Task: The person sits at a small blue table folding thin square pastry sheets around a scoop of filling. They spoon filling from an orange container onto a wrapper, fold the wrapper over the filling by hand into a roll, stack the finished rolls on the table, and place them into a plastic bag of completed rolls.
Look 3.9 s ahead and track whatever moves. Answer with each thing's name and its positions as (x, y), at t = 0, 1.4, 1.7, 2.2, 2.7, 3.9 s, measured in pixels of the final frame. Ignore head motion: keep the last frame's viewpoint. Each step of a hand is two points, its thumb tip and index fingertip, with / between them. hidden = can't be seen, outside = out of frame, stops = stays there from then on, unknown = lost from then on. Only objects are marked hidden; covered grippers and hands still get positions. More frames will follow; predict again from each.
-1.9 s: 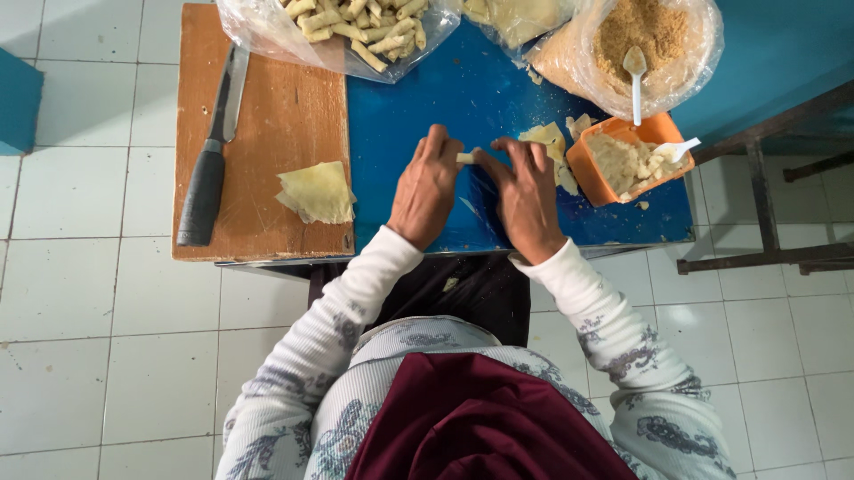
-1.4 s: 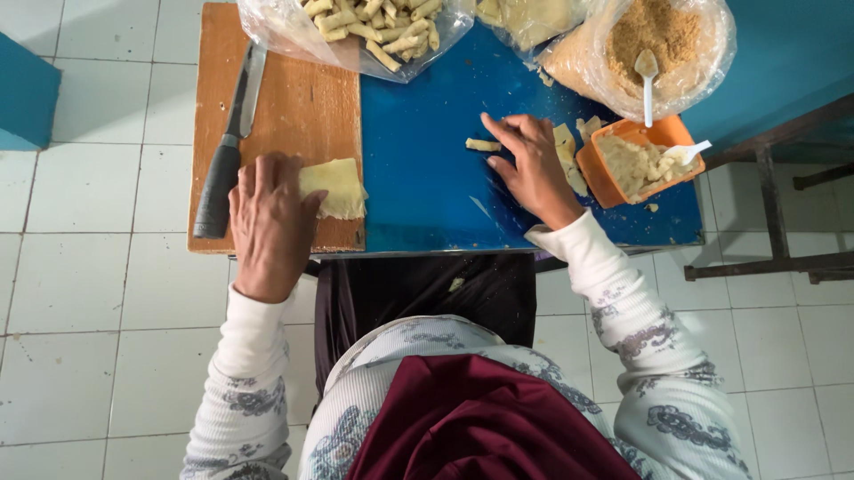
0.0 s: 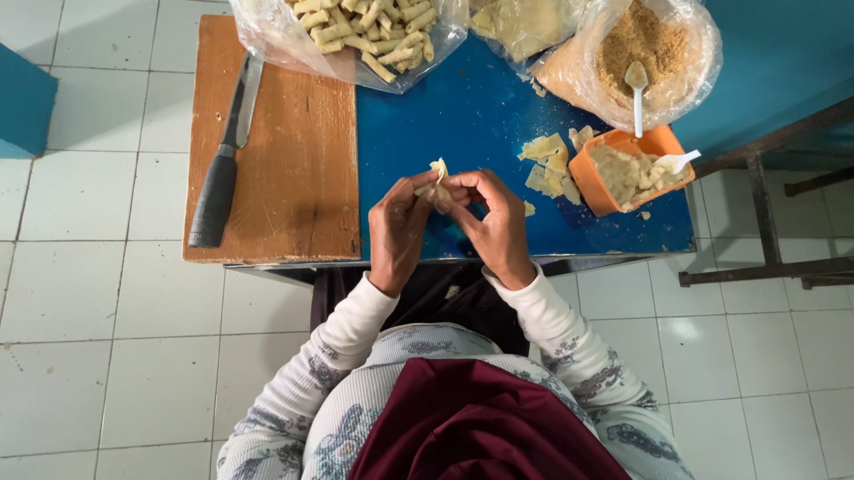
thin square pastry wrapper: (436, 185) (451, 195) (456, 195) (449, 203) (459, 165) (460, 161)
thin square pastry wrapper: (438, 188) (459, 153) stops
torn pastry scrap: hidden (544, 180) (544, 180) hidden hidden (518, 187)
left hand: (432, 189)/(432, 188) (427, 218)/(433, 188) (435, 226)/(440, 182) (426, 209)/(429, 177) (438, 167)/(436, 129) (502, 212)/(482, 175)
right hand: (441, 197)/(449, 188) (445, 214)/(466, 193) (467, 206)/(473, 191) (519, 190)/(512, 168) (474, 158)/(483, 148) (528, 190)/(535, 181)

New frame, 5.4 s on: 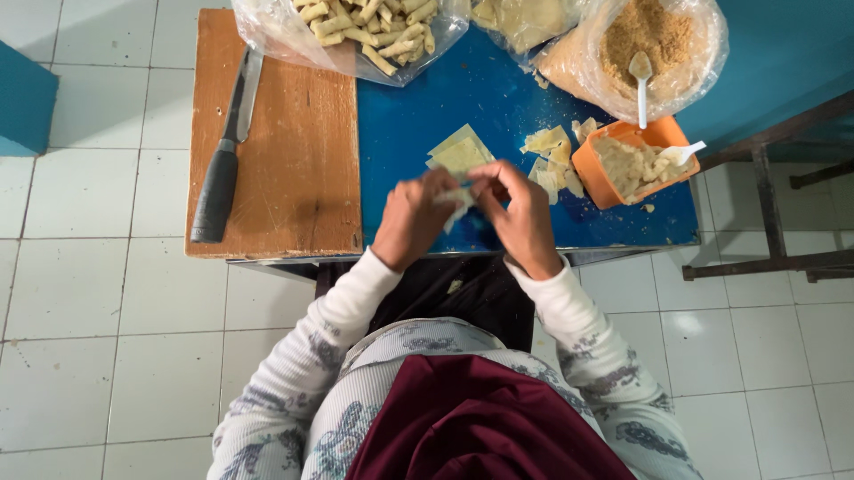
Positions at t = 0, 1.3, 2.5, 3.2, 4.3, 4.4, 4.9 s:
left hand: (459, 201)/(450, 188) (460, 205)/(462, 173) (460, 204)/(460, 176) (467, 205)/(466, 169) (471, 203)/(466, 168) (469, 204)/(464, 167) (472, 201)/(462, 161)
right hand: (474, 188)/(472, 174) (580, 171)/(595, 154) (495, 166)/(469, 146) (503, 164)/(463, 140) (510, 165)/(472, 136) (510, 174)/(476, 138) (644, 110)/(670, 90)

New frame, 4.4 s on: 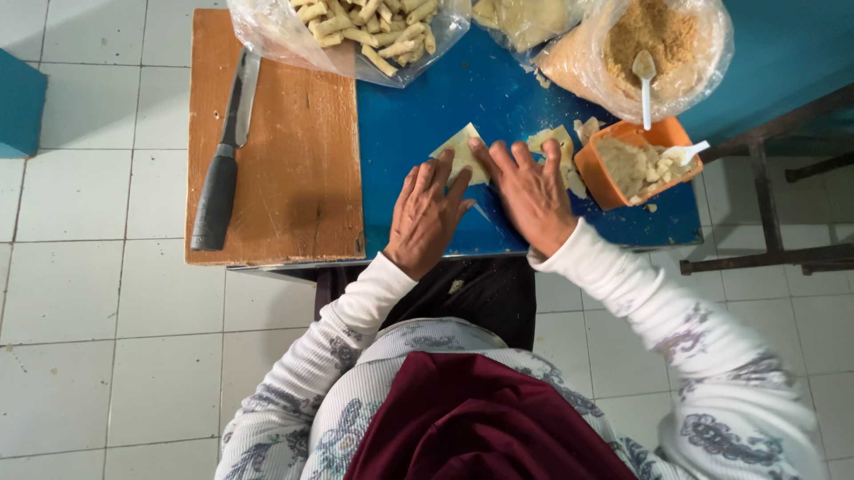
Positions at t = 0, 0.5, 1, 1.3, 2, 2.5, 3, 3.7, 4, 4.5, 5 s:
white plastic spoon: (645, 84) (645, 84) (646, 80) (638, 86) (617, 94) (632, 76) (639, 73) (483, 164) (484, 167) (535, 139) (657, 72)
left hand: (469, 204)/(465, 167) (472, 201)/(463, 161) (465, 210)/(463, 164) (466, 212)/(468, 166) (440, 183)/(445, 169) (439, 177)/(440, 163) (432, 177)/(445, 152) (436, 173)/(421, 165) (432, 170)/(425, 166) (437, 171)/(436, 162) (441, 167)/(441, 155)
right hand: (510, 173)/(477, 137) (646, 108)/(672, 89) (669, 100)/(665, 88) (661, 99)/(654, 81) (638, 108)/(628, 91) (655, 89)/(647, 73) (666, 87)/(656, 69) (509, 169)/(502, 161) (510, 174)/(502, 167) (568, 157)/(563, 152) (519, 162)/(512, 151)

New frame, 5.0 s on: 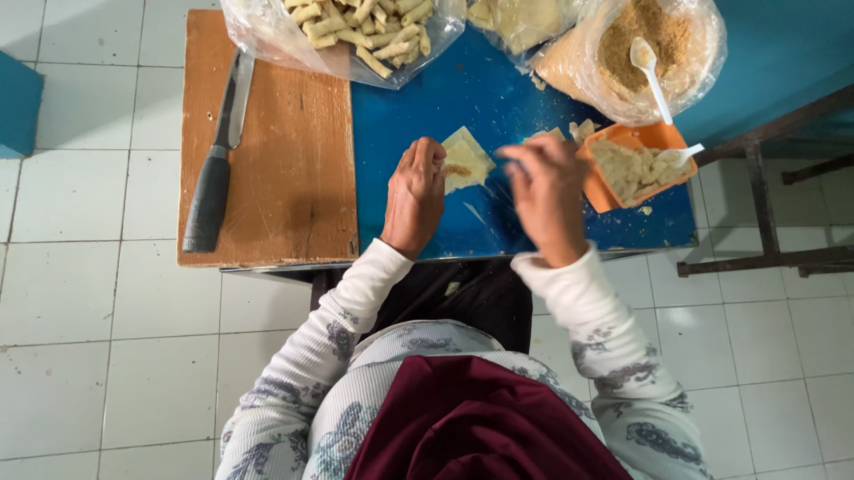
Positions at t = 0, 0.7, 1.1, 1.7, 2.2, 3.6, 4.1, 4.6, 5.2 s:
thin square pastry wrapper: (463, 160) (461, 161) (463, 161) (462, 160) (463, 160) (460, 159) (461, 157) (462, 148) (468, 131)
left hand: (437, 169)/(436, 157) (437, 173)/(439, 154) (435, 175)/(438, 155) (436, 174)/(439, 154) (438, 172)/(441, 153) (448, 166)/(449, 156) (452, 144)/(451, 143) (442, 135)/(451, 131) (454, 189)/(458, 163)
right hand: (515, 164)/(508, 153) (481, 169)/(491, 165) (500, 161)/(495, 150) (488, 174)/(493, 145) (486, 179)/(494, 134) (469, 165)/(472, 159) (463, 164)/(470, 153) (467, 161)/(468, 155) (502, 136)/(470, 99)

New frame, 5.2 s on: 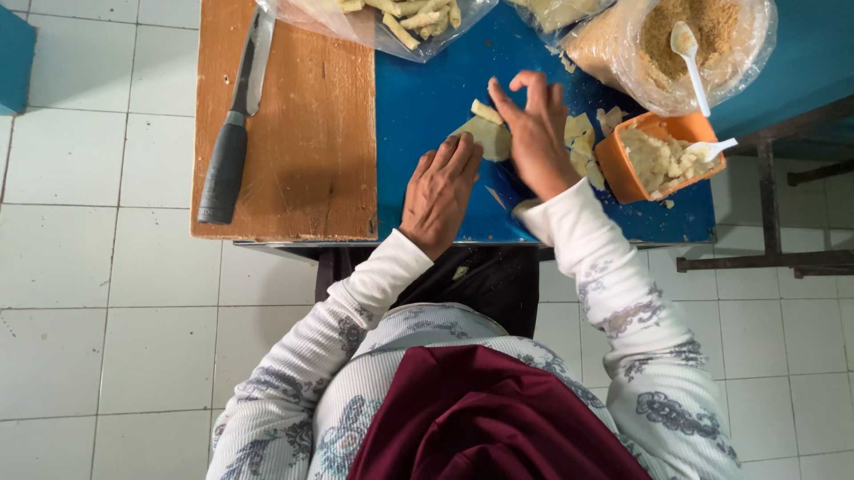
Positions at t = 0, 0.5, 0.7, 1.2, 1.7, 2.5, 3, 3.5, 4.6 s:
thin square pastry wrapper: (487, 112) (489, 108) (500, 5) hidden hidden hidden hidden hidden hidden
thin square pastry wrapper: (483, 139) (483, 139) (483, 139) (487, 135) (524, 175) (475, 184) stops
white plastic spoon: (691, 63) (691, 63) (691, 63) (691, 63) (682, 67) (662, 65) (668, 86) (503, 192) (671, 103)
left hand: (469, 171)/(475, 145) (477, 169)/(477, 148) (480, 166)/(482, 149) (448, 128)/(452, 117) (499, 159)/(491, 160) (445, 185)/(448, 159) (443, 187)/(443, 153) (448, 184)/(445, 150) (448, 182)/(450, 150)
right hand: (521, 119)/(492, 79) (497, 105)/(496, 58) (531, 13)/outside (719, 103)/(716, 85) (704, 99)/(704, 84) (691, 92)/(683, 77) (694, 116)/(691, 103) (539, 204)/(535, 193) (706, 155)/(699, 130)

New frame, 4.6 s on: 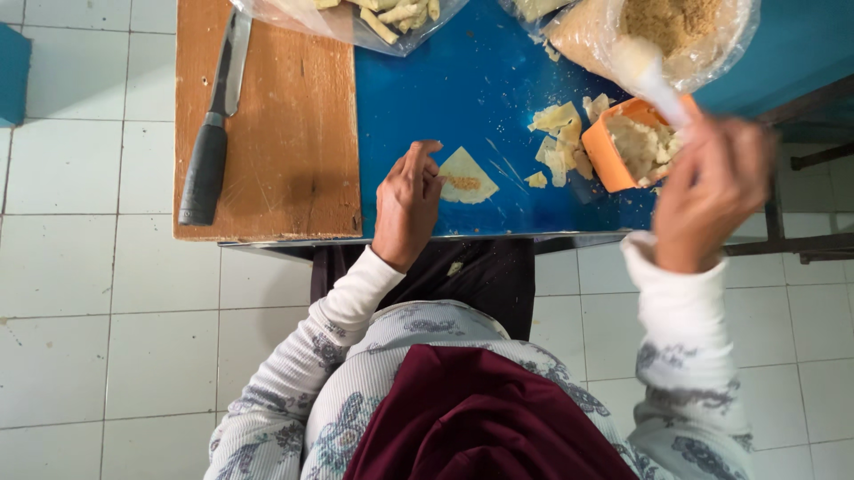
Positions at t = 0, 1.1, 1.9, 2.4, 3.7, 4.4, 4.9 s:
thin square pastry wrapper: (464, 179) (465, 178) (465, 171) (464, 179) (457, 168) (459, 146) hidden
white plastic spoon: (657, 88) (654, 56) stops
left hand: (437, 177)/(437, 144) (443, 176)/(446, 143) (453, 178)/(458, 173) (456, 194)/(454, 179) (460, 171)/(450, 155) (446, 179)/(439, 169) (452, 180)/(439, 189)
right hand: (695, 140)/(687, 115) (497, 185)/(499, 179) (480, 172)/(486, 169) (468, 188)/(476, 176) (487, 190)/(469, 158) (453, 140)/(446, 89) (525, 101)/(520, 88)

